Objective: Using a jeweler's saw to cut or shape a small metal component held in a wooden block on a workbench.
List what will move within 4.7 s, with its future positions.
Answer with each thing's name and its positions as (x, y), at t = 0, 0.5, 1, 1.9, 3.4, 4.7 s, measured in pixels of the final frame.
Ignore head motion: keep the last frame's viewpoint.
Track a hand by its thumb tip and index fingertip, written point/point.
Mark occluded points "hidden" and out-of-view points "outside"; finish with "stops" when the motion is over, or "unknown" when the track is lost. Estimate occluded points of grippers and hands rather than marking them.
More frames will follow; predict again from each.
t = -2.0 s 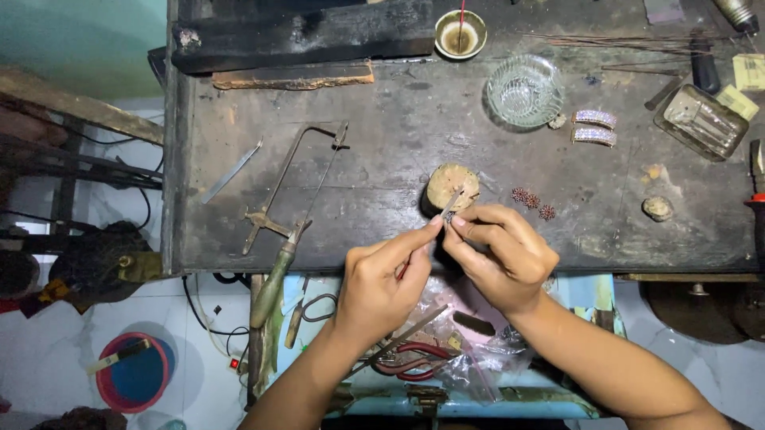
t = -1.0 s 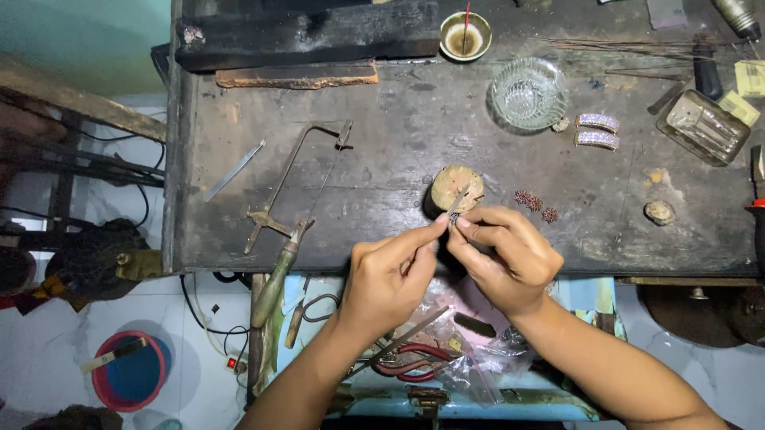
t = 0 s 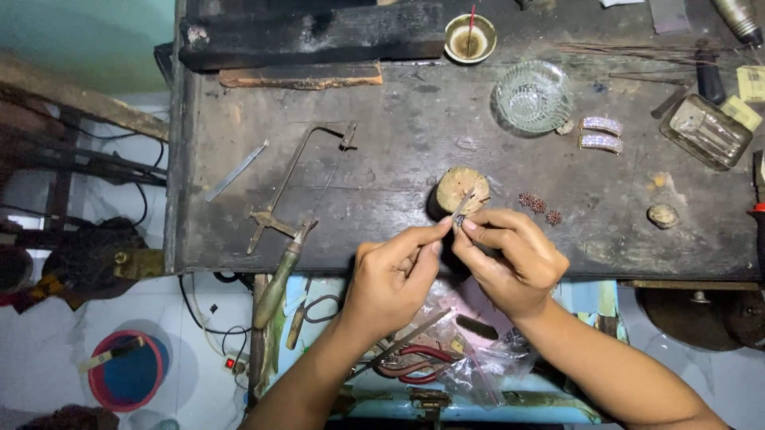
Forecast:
thin metal needle file: (454, 216) (421, 225) (438, 250) (435, 238) (475, 217) (478, 209)
small ornate metal jewelry piece: (459, 221) (463, 243) (471, 288) (479, 239) (485, 208) (486, 209)
left hand: (431, 246)/(450, 232) (434, 257)/(440, 243) (453, 288)/(455, 279) (422, 269)/(422, 222) (470, 247)/(478, 222) (473, 242)/(484, 245)
right hand: (460, 224)/(468, 234) (460, 245)/(477, 251) (471, 292)/(489, 290) (476, 248)/(489, 251) (495, 217)/(494, 219) (489, 224)/(493, 223)

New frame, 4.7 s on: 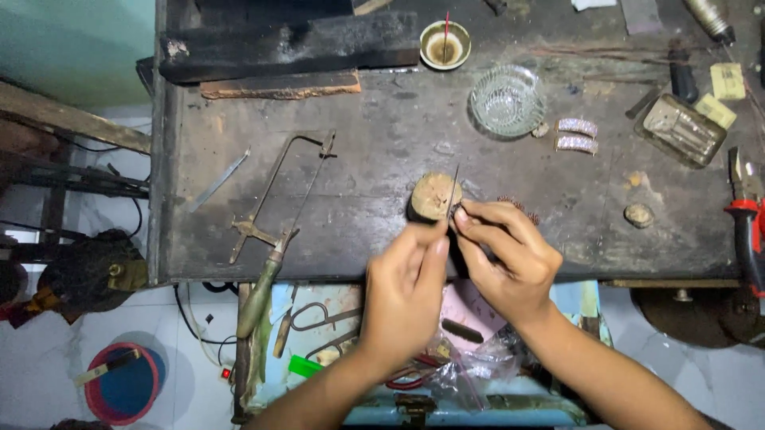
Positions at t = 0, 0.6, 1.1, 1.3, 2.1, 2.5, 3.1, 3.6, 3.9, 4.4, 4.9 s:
jeweler's saw with green handle: (276, 228) (276, 228) (276, 228) (276, 228) (276, 228) (276, 228) (276, 228) (276, 228) (276, 228) (281, 234) (459, 274)
thin metal needle file: (449, 211) (440, 229) (446, 224) (449, 210) (448, 210) (415, 232) (460, 242) (404, 287) (366, 324) (366, 324) hidden
small ornate metal jewelry piece: (455, 211) (455, 208) (457, 207) (457, 209) (456, 208) (467, 234) (461, 296) (467, 293) (474, 268) (454, 196) (452, 196)
left hand: (444, 244)/(455, 247) (431, 265)/(439, 263) (442, 256)/(452, 252) (444, 247)/(454, 246) (440, 243)/(449, 242) (416, 273)/(422, 251) (443, 299)/(443, 290) (384, 324)/(381, 281) (326, 342)/(320, 316) (264, 283)/(283, 257) (409, 309)/(414, 276)
right hand: (460, 226)/(462, 226) (457, 224)/(461, 221) (457, 221)/(463, 220) (460, 223)/(463, 222) (460, 223)/(463, 223) (467, 245)/(473, 239) (466, 299)/(466, 288) (480, 299)/(477, 283) (483, 273)/(486, 260) (458, 208)/(464, 201) (461, 208)/(464, 199)

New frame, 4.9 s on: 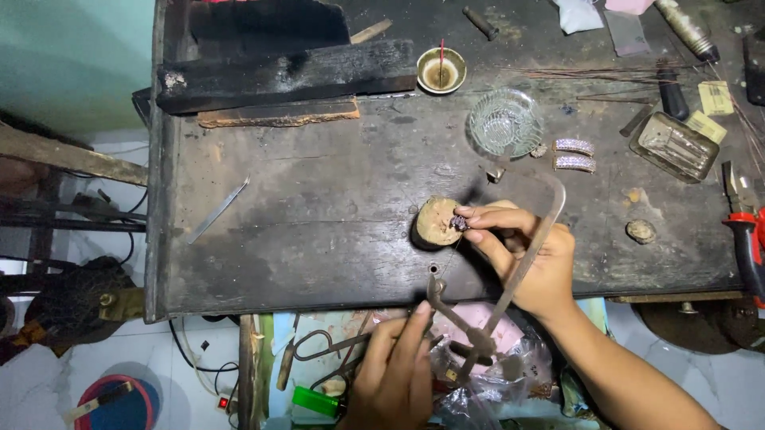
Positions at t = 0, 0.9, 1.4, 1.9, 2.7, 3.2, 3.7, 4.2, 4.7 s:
jeweler's saw with green handle: (472, 305) (473, 295) (470, 292) (471, 289) (469, 299) (461, 320) (474, 302) (461, 325) (474, 301)
left hand: (421, 341)/(425, 306) (427, 327)/(433, 290) (423, 331)/(431, 290) (427, 328)/(434, 291) (418, 332)/(428, 299) (408, 355)/(417, 319) (420, 332)/(427, 304) (405, 356)/(416, 327) (410, 331)/(427, 303)

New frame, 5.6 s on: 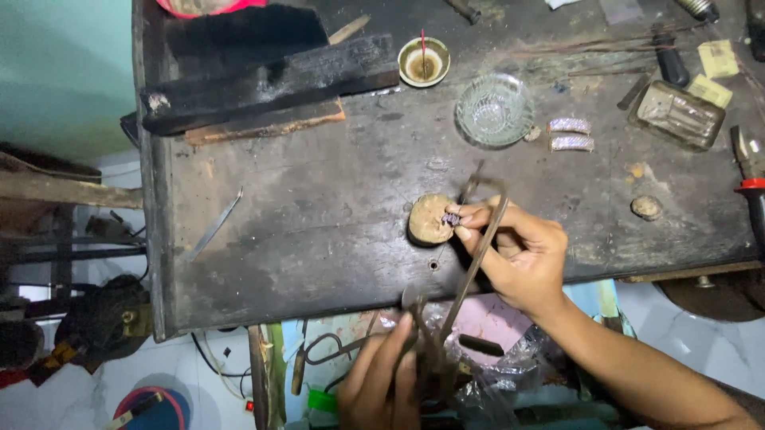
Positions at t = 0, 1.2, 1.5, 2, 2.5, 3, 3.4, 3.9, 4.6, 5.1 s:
jeweler's saw with green handle: (435, 320) (391, 302) (390, 304) (391, 303) (393, 301) (385, 309) (462, 307) (463, 308) (454, 328) (447, 329)
left hand: (405, 352)/(412, 318) (401, 357)/(401, 324) (398, 356)/(402, 324) (399, 358)/(399, 325) (403, 357)/(404, 324) (396, 365)/(397, 334) (416, 336)/(419, 307) (411, 339)/(420, 310) (408, 367)/(409, 328) (405, 359)/(412, 326)

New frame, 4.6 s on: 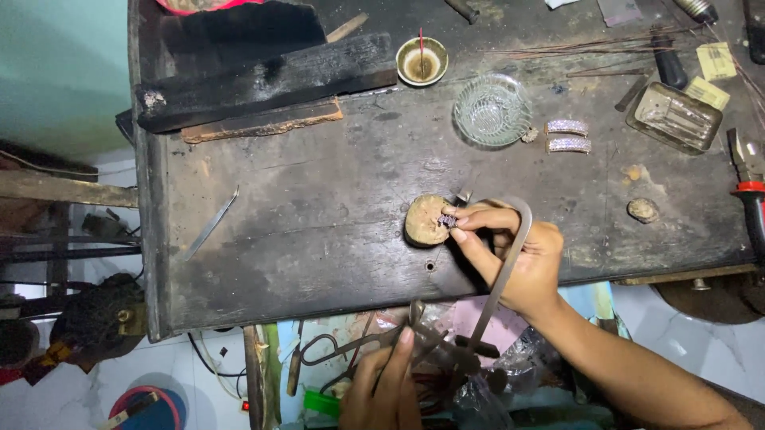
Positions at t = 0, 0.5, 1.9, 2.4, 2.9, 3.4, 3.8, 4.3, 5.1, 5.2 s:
jeweler's saw with green handle: (452, 331) (444, 332) (387, 305) (337, 262) (373, 235) (371, 224) (364, 224) (364, 227) (346, 247) (355, 250)
small ornate metal jewelry piece: (447, 221) (447, 222) (450, 222) (486, 233) (476, 327) (472, 327) (469, 331) (470, 333) (470, 311) (474, 303)
left hand: (405, 370)/(407, 330) (402, 362)/(409, 329) (392, 361)/(397, 328) (401, 349)/(396, 315) (448, 347)/(438, 303) (444, 335)/(436, 291) (443, 338)/(433, 295) (443, 339)/(433, 297) (391, 320)/(400, 283) (383, 307)/(401, 308)
right hand: (455, 229)/(462, 228) (452, 232)/(463, 229) (459, 233)/(466, 230) (493, 246)/(518, 228) (476, 343)/(514, 316) (459, 348)/(518, 320) (464, 340)/(513, 325) (463, 343)/(513, 326) (459, 324)/(499, 306) (462, 314)/(498, 302)

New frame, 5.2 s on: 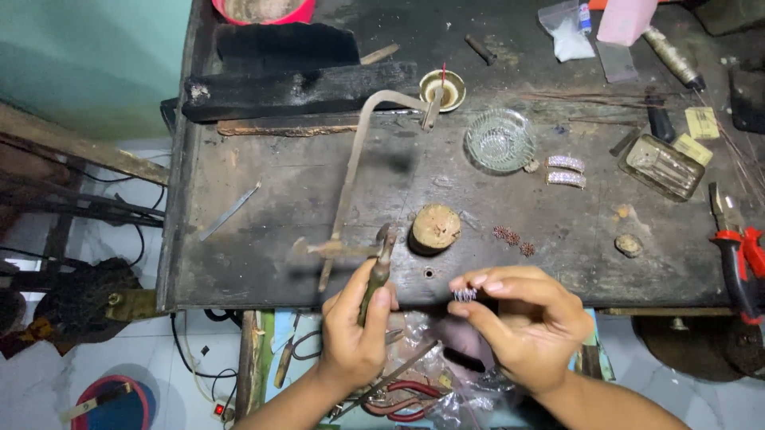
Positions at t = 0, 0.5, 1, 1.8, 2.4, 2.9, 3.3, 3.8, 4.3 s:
jeweler's saw with green handle: (365, 236) (390, 256) (390, 262) (447, 308) (462, 291) (464, 293) (464, 292) (462, 289) (456, 295)
small ornate metal jewelry piece: (465, 294) (472, 281) (470, 251) (455, 226) stops
left hand: (383, 290)/(398, 295) (394, 301)/(390, 268) (396, 302)/(393, 274) (397, 337)/(404, 304) (416, 325)/(426, 290) (418, 328)/(429, 290) (412, 324)/(425, 289) (421, 304)/(427, 286) (401, 322)/(422, 292)
right hand: (453, 305)/(487, 294) (462, 293)/(495, 282) (465, 257)/(480, 253) (461, 234)/(466, 221) (459, 231)/(464, 225) (458, 235)/(463, 232) stops

